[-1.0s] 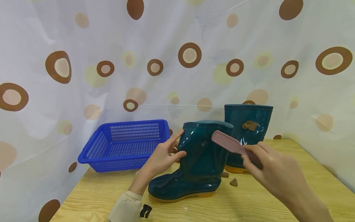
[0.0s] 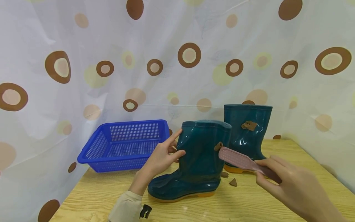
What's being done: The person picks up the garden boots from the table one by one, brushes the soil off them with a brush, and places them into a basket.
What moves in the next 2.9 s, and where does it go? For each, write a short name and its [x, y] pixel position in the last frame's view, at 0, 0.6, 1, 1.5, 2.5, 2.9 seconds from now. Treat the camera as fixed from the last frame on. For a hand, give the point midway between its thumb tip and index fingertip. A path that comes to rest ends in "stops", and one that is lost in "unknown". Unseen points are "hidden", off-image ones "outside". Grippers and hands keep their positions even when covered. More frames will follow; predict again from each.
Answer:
dark green rubber boot: [196, 165] [197, 165] [197, 165] [197, 163] [194, 142] [187, 124]
pink brush: [250, 164] [259, 170] [261, 171] [264, 175] [256, 161] [255, 160]
left hand: [188, 139] [188, 139] [187, 138] [187, 136] [179, 116] [171, 97]
right hand: [257, 170] [265, 176] [267, 176] [270, 179] [263, 167] [261, 166]

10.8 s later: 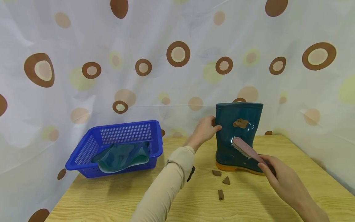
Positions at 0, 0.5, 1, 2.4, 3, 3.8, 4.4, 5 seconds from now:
dark green rubber boot: [239, 138] [239, 138] [241, 140] [195, 158] [173, 165] [171, 166] [170, 170] [169, 171]
pink brush: [253, 154] [254, 154] [254, 155] [244, 162] [237, 158] [211, 144] [201, 145] [194, 154]
left hand: [222, 123] [221, 126] [223, 123] [178, 130] [154, 143] [154, 145] [158, 152] [155, 153]
right hand: [259, 158] [259, 158] [260, 158] [250, 166] [243, 162] [218, 150] [209, 151] [203, 158]

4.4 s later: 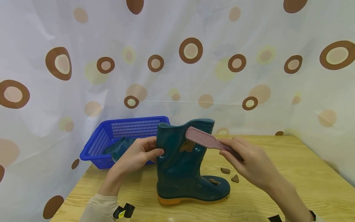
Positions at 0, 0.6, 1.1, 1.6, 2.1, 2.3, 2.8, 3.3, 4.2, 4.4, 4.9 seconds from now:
pink brush: [214, 142] [207, 151] [207, 157] [207, 148] [202, 146] [202, 147] [202, 153] [205, 156] [202, 153] [204, 156] [211, 152]
left hand: [170, 147] [168, 149] [166, 145] [165, 143] [165, 144] stops
right hand: [222, 148] [215, 155] [216, 160] [216, 153] [210, 149] [209, 150] [210, 156] [213, 159] [210, 156] [212, 159] [218, 157]

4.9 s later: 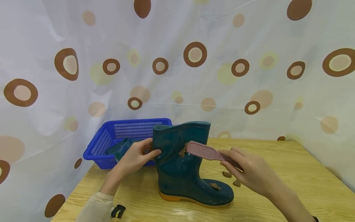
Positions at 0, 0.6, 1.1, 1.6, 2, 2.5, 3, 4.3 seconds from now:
pink brush: [214, 154] [204, 152] [211, 157] [214, 155] [208, 152] [215, 162] [225, 161] [231, 176]
right hand: [221, 159] [210, 155] [219, 161] [221, 158] [216, 156] [222, 166] [232, 166] [238, 178]

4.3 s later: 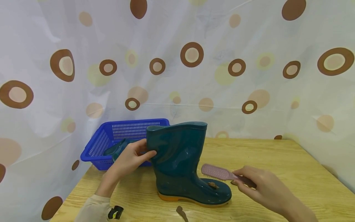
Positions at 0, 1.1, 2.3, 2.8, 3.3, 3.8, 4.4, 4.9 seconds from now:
dark green rubber boot: [180, 167] [180, 167] [180, 167] [180, 167] [184, 167] [187, 168] [205, 174] [208, 174]
pink brush: [228, 175] [233, 183] [234, 182] [250, 181] [238, 168] [239, 168] [238, 182] [242, 182]
left hand: [162, 148] [161, 147] [161, 147] [161, 147] [164, 145] [169, 135] [205, 135] [209, 140]
right hand: [235, 177] [239, 184] [241, 183] [256, 184] [245, 172] [244, 173] [242, 183] [245, 183]

